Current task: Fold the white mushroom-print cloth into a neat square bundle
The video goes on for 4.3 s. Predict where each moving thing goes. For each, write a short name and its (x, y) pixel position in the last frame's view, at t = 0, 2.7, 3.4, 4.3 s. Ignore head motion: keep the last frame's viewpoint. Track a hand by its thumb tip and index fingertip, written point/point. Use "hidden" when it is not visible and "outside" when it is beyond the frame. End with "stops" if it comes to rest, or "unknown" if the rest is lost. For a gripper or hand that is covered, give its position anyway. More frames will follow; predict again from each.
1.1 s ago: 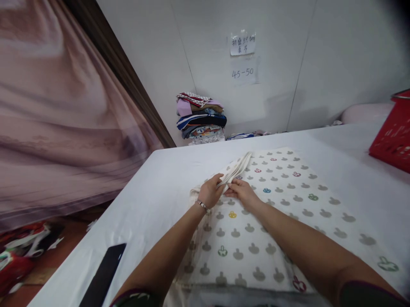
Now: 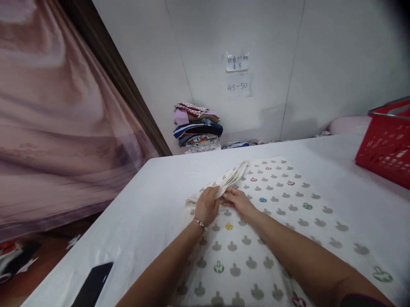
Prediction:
white mushroom-print cloth: (256, 213) (253, 199) (251, 201) (245, 199)
left hand: (216, 199)/(220, 187) (202, 168)/(199, 170) (208, 172)/(209, 167) (209, 189)/(207, 179)
right hand: (223, 195)/(222, 193) (201, 189)/(202, 179) (193, 195)/(194, 183) (270, 173)/(273, 165)

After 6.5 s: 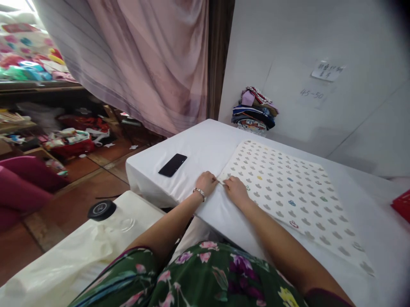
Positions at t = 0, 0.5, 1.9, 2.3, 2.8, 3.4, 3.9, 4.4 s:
white mushroom-print cloth: (281, 178) (277, 175) (278, 168) (278, 170) (278, 170) (275, 173) (274, 173) (269, 175)
left hand: (217, 180)/(216, 182) (215, 179)/(214, 180) (222, 175)/(217, 172) (217, 175)/(212, 172) (227, 180)/(226, 172) (242, 174)/(238, 164) (252, 157)/(248, 150) (251, 147)/(246, 143)
right hand: (225, 184)/(223, 184) (222, 186)/(220, 185) (360, 250)/(363, 250) (364, 257)/(366, 252) (326, 232)/(328, 219) (318, 220)/(319, 209) (306, 191)/(308, 184) (304, 168)/(310, 168)

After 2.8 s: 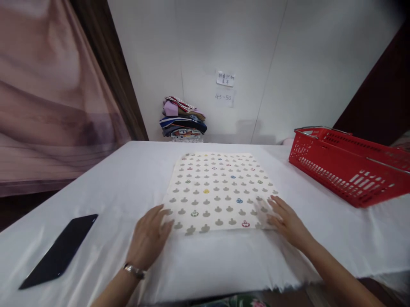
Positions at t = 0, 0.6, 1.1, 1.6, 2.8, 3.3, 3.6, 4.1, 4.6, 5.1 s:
white mushroom-print cloth: (219, 179) (220, 180) (220, 179) (218, 181) (221, 181) (219, 182) (215, 182) stops
left hand: (169, 222)/(167, 211) (188, 201)/(181, 189) (194, 173)/(189, 167) (192, 161)/(186, 158) (174, 195)/(172, 186) (168, 198)/(164, 195) (165, 198)/(165, 199) (164, 200)/(168, 200) (164, 199)/(170, 198) (161, 194)/(165, 194)
right hand: (271, 216)/(268, 201) (264, 203)/(261, 193) (249, 182)/(248, 174) (241, 162)/(244, 159) (269, 190)/(268, 185) (250, 202)/(248, 195) (185, 204)/(183, 201) (167, 192)/(173, 194) (169, 192)/(173, 195) (171, 189)/(174, 193)

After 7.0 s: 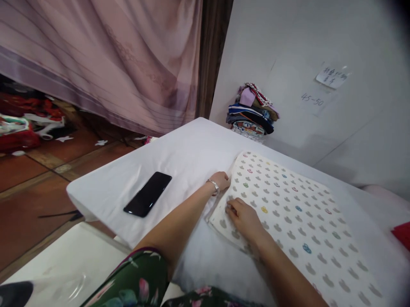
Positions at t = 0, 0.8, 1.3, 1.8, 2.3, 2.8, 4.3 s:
white mushroom-print cloth: (283, 203) (287, 208) (288, 210) (288, 208) (284, 203) (282, 200) (281, 201)
left hand: (229, 185)/(227, 183) (221, 200)/(219, 201) (213, 215)/(213, 213) (213, 209)/(214, 206) (231, 177)/(229, 177) (235, 167)/(234, 164) (236, 159)/(235, 160)
right hand: (230, 208)/(227, 207) (234, 233)/(228, 227) (231, 235)/(226, 228) (222, 240)/(215, 234) (247, 198)/(241, 197) (251, 178)/(246, 177) (242, 166)/(241, 162)

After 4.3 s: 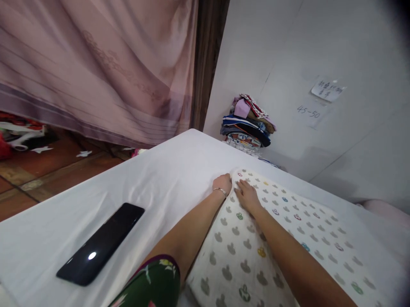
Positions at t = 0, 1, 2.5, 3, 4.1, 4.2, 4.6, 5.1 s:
white mushroom-print cloth: (286, 239) (286, 237) (284, 237) (286, 238) (293, 255) (291, 255) (286, 253) (284, 253)
left hand: (230, 179)/(230, 180) (234, 173)/(232, 176) (233, 179)/(231, 179) (232, 184)/(230, 182) (217, 221)/(215, 227) (217, 225)/(216, 224) stops
right hand: (237, 189)/(236, 182) (236, 179)/(235, 171) (236, 183)/(236, 177) (231, 190)/(234, 181) (221, 281)/(220, 247) (221, 269)/(220, 238) (222, 235)/(225, 213) (223, 214)/(226, 201)

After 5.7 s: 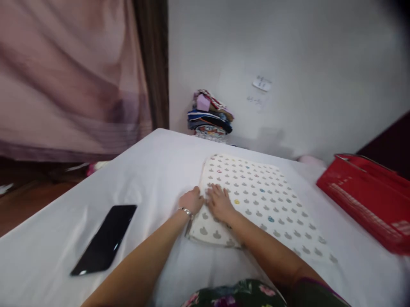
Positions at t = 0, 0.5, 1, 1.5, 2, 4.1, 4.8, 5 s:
white mushroom-print cloth: (252, 196) (255, 188) (256, 189) (259, 190) (255, 188) (248, 189) (249, 190) (252, 191)
left hand: (201, 197)/(199, 195) (204, 194)/(200, 192) (207, 192)/(203, 190) (214, 196)/(201, 189) (208, 199)/(200, 194) (213, 208)/(211, 193) (217, 206)/(212, 193) (218, 207)/(212, 194)
right hand: (208, 203)/(207, 192) (233, 228)/(231, 210) (289, 233)/(286, 219) (334, 241)/(331, 241) (327, 238)/(326, 244) (275, 166)/(276, 164) (265, 170)/(266, 167) (264, 180)/(264, 175)

